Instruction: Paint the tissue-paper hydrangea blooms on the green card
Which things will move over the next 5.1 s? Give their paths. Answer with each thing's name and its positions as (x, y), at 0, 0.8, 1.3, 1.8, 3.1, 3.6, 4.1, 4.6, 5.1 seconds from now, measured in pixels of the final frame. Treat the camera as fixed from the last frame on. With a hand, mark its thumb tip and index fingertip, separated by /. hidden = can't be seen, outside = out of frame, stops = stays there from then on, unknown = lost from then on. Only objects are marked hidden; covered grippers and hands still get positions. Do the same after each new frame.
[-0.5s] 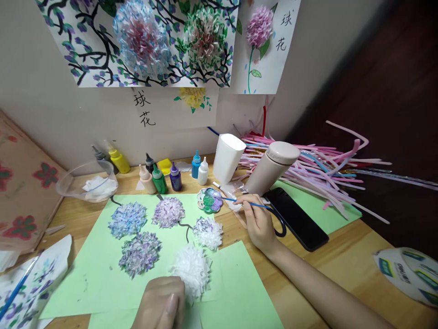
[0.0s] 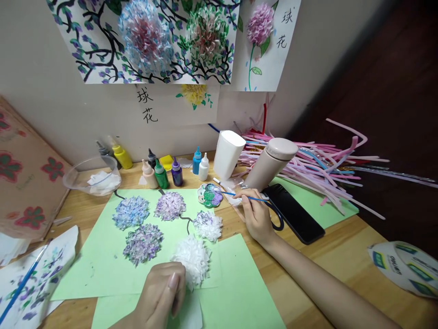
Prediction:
thin blue paintbrush: (244, 196) (244, 198) (254, 201) (256, 221) (249, 212) (245, 202) (244, 203) (237, 202) (240, 203)
right hand: (243, 197)/(235, 199) (244, 198)/(235, 202) (255, 202)/(244, 204) (259, 222)/(251, 226) (252, 210)/(244, 214) (247, 203)/(237, 204) (246, 203)/(236, 205) (241, 204)/(230, 205) (244, 203)/(234, 205)

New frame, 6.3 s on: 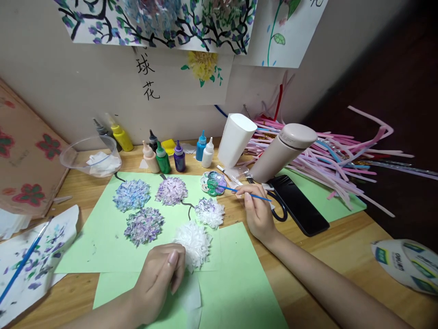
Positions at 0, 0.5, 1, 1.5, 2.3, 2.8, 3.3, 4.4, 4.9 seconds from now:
thin blue paintbrush: (244, 194) (242, 194) (242, 194) (243, 195) (244, 196) (240, 193) (244, 194) (257, 188) (251, 193)
right hand: (245, 194)/(236, 197) (244, 196)/(234, 197) (245, 197)/(234, 198) (244, 196)/(234, 198) (247, 196)/(236, 199) (243, 196)/(232, 198) (246, 195)/(235, 198) (263, 187)/(257, 188) (257, 189)/(255, 192)

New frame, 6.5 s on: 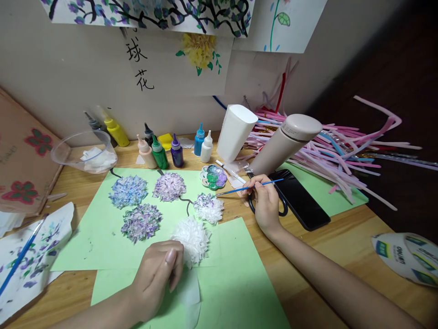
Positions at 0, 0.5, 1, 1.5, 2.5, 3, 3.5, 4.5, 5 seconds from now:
right hand: (255, 181)/(251, 187) (261, 181)/(257, 187) (258, 180)/(254, 186) (254, 181)/(250, 186) (261, 181)/(252, 185) (261, 181)/(251, 186) (258, 182)/(250, 188) (256, 183)/(248, 190) (249, 185)/(240, 190)

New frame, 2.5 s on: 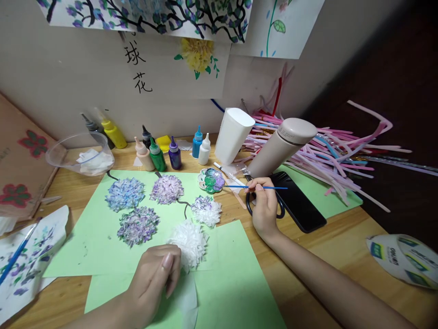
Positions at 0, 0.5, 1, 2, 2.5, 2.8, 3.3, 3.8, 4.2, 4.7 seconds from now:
thin blue paintbrush: (255, 187) (254, 188) (251, 188) (249, 188) (243, 189) (242, 189) (245, 192) (242, 191) (243, 190) (246, 193)
right hand: (258, 184)/(250, 188) (258, 184)/(249, 189) (256, 184)/(248, 190) (253, 186)/(245, 192) (246, 188)/(237, 193) (245, 189)/(237, 193) (247, 191)/(239, 197) (243, 190)/(236, 197) (243, 191)/(234, 194) unknown

